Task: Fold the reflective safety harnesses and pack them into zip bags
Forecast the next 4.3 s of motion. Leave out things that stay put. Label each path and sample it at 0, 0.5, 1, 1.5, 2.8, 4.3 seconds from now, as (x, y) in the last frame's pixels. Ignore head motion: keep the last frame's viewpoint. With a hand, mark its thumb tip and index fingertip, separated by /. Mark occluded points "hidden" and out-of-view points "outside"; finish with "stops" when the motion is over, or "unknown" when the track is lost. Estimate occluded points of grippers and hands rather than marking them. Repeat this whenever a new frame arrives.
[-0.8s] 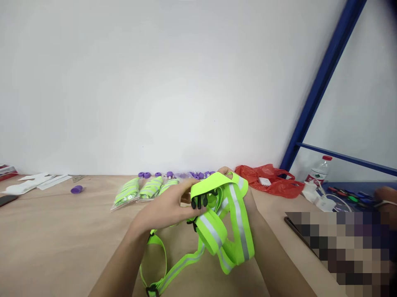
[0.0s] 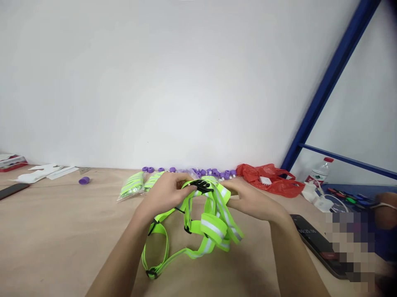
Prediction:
neon yellow reflective safety harness: (202, 219) (199, 229) (188, 209) (200, 203) (246, 225) (199, 205)
left hand: (195, 186)/(195, 192) (200, 177)/(196, 194) (171, 157)/(179, 168) (154, 146)/(163, 157) (189, 191)/(173, 207) (152, 151)/(153, 153)
right hand: (221, 196)/(214, 196) (218, 182)/(210, 179) (212, 190)/(205, 177) (237, 168)/(227, 158) (298, 172)/(287, 161) (231, 210)/(231, 204)

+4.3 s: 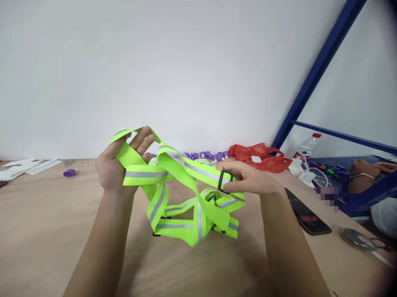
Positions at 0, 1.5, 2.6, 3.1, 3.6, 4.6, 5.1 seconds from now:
neon yellow reflective safety harness: (186, 188) (222, 210) (222, 202) (208, 186) (192, 195) (190, 212) (194, 206)
left hand: (128, 135)/(130, 137) (220, 195)/(216, 190) (212, 199)/(214, 189) (199, 168)/(186, 182) (176, 146)/(175, 155) (185, 151)/(187, 141) (203, 180)/(201, 188)
right hand: (219, 191)/(220, 184) (255, 142)/(245, 148) (260, 141)/(252, 148) (228, 147)/(225, 147) (196, 173)/(189, 176) (183, 172)/(188, 176) (212, 149)/(200, 144)

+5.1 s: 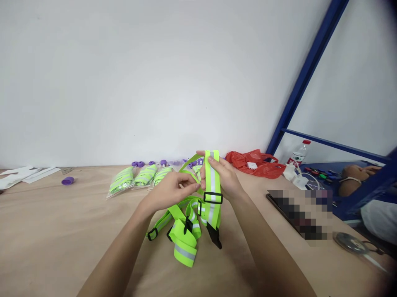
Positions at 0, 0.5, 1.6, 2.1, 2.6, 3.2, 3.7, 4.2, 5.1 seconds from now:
neon yellow reflective safety harness: (192, 210) (198, 215) (196, 211) (192, 212) (193, 206) (200, 208) (196, 201) (199, 185) (166, 189)
left hand: (200, 185)/(198, 193) (211, 207)/(211, 208) (212, 183)/(213, 187) (197, 168)/(196, 175) (210, 206)/(211, 191) (205, 202)/(207, 192) (191, 172)/(193, 170) (137, 144)/(139, 145) (77, 146)/(56, 155)
right hand: (208, 156)/(197, 151) (209, 154)/(197, 149) (205, 158)/(211, 173) (196, 171)/(194, 174) (223, 151)/(220, 159) (236, 146)/(232, 159) (237, 144)/(234, 153) (277, 138)/(269, 146) (223, 188)/(218, 172)

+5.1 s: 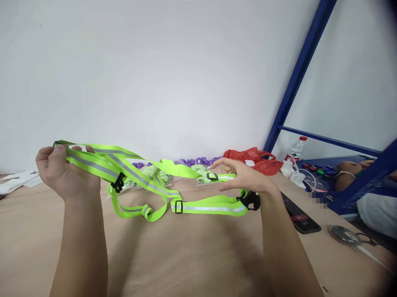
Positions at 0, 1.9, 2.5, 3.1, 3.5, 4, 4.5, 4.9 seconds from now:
neon yellow reflective safety harness: (161, 188) (143, 189) (184, 186) (188, 187) (189, 180) (190, 172) (188, 175) (189, 189)
right hand: (217, 185)/(213, 170) (205, 161)/(203, 168) (275, 138)/(278, 135) (291, 139)/(306, 130) unknown

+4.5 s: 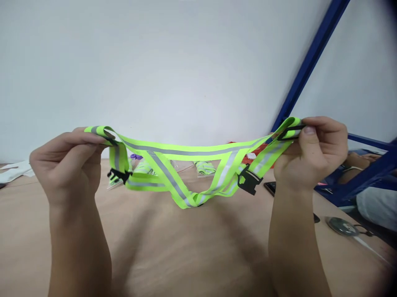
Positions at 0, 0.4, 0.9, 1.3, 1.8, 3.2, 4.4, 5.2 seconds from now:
neon yellow reflective safety harness: (191, 165) (191, 180) (190, 171) (192, 193) (202, 232) (198, 225) (201, 208) (202, 170)
left hand: (103, 145)/(101, 137) (109, 145)/(109, 137) (136, 143)/(136, 141) (134, 168)/(137, 170) (186, 237)/(190, 236) (190, 174)/(188, 173) (158, 149)/(149, 149) (129, 139)/(118, 140)
right hand: (303, 130)/(303, 124) (282, 132)/(281, 131) (242, 136)/(237, 131) (255, 138)/(249, 138) (219, 178)/(214, 179) (203, 198)/(201, 194) (222, 170)/(222, 169) (253, 134)/(253, 143)

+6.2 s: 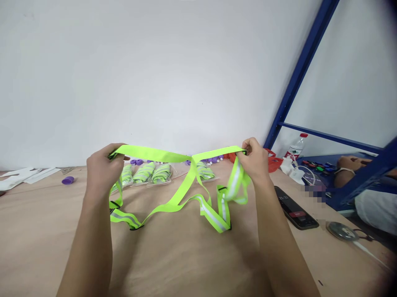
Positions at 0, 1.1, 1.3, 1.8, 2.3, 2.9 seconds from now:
neon yellow reflective safety harness: (189, 183) (184, 197) (185, 197) (189, 180) (191, 194) (189, 200)
left hand: (122, 157)/(129, 148) (124, 154)/(117, 154) (124, 157)/(120, 155) (123, 158)/(117, 161) (126, 170)/(131, 163) (81, 142)/(91, 145)

